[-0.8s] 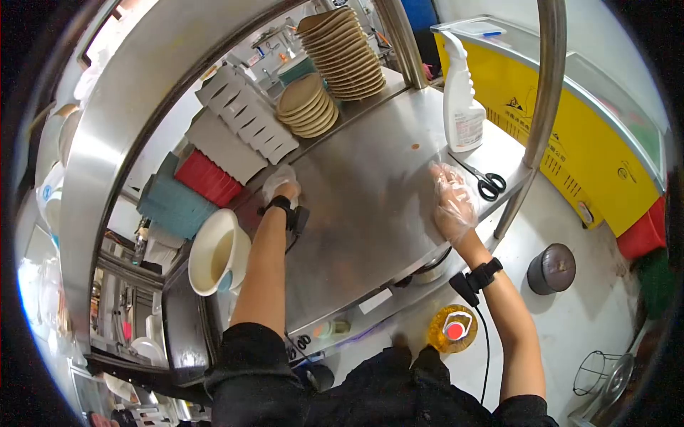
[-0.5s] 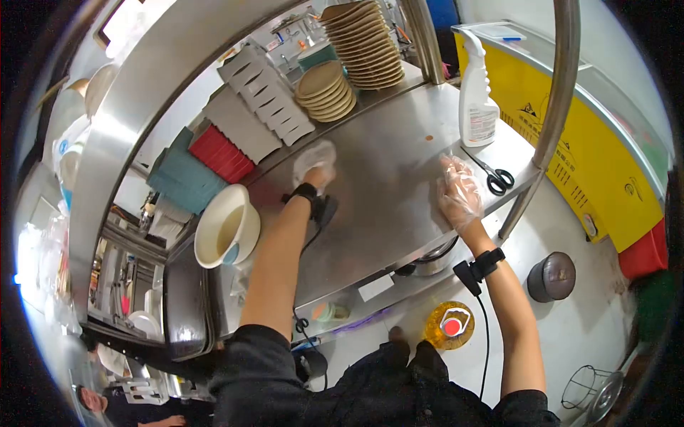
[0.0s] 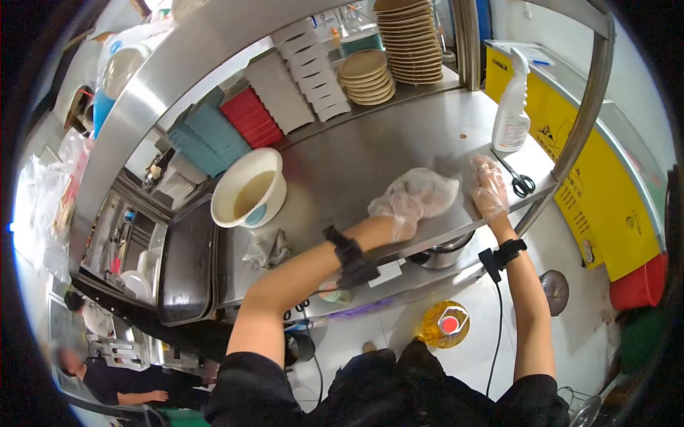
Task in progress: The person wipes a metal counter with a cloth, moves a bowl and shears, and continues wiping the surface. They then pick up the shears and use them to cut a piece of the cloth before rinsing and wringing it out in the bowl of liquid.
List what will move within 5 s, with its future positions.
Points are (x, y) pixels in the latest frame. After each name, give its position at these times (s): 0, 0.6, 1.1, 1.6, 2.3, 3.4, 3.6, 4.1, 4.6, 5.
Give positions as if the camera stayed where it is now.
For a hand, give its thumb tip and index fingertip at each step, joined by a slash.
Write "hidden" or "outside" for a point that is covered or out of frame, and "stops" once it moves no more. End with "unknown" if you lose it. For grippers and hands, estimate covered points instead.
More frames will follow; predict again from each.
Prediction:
white cloth: (427, 191) (343, 201) (399, 164) (373, 179) (396, 128) (387, 124) (387, 122) (375, 177) (368, 204) (360, 201)
black-handled shears: (515, 178) (515, 178) (515, 178) (515, 178) (515, 178) (515, 178) (515, 178) (515, 178) (505, 165) (497, 190)
left hand: (404, 214)/(429, 195) (343, 207)/(338, 185) (302, 243)/(302, 225) (314, 249)/(312, 236) (319, 248)/(312, 235) (317, 243)/(310, 231) (316, 242)/(311, 230) (319, 241)/(315, 233) (384, 229)/(370, 196) (362, 221)/(367, 204)
right hand: (479, 175)/(479, 159) (371, 210)/(376, 190) (390, 172)/(386, 145) (386, 187)/(370, 184) (411, 135)/(396, 127) (406, 130)/(390, 128) (402, 142)/(393, 142) (395, 190)/(381, 175) (498, 174)/(503, 155) (503, 220)/(494, 203)

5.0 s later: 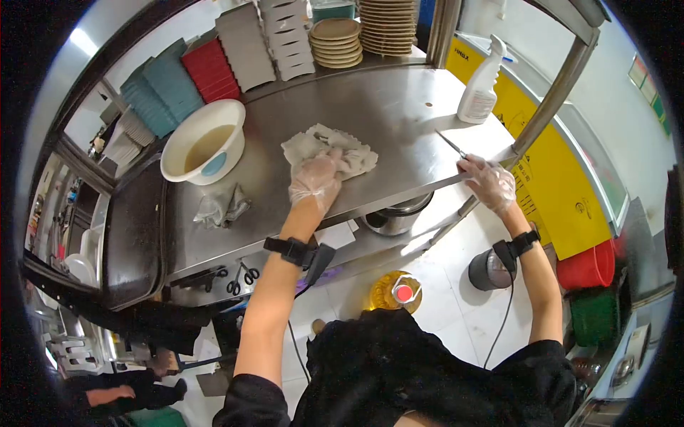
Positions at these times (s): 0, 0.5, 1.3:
white cloth: (329, 152) (306, 161) hidden
black-handled shears: (462, 155) (428, 145) (377, 96)
left hand: (331, 172)/(336, 156) (306, 191)/(306, 166) unknown
right hand: (470, 180)/(462, 165) (432, 157)/(430, 132) (372, 105)/(368, 90)

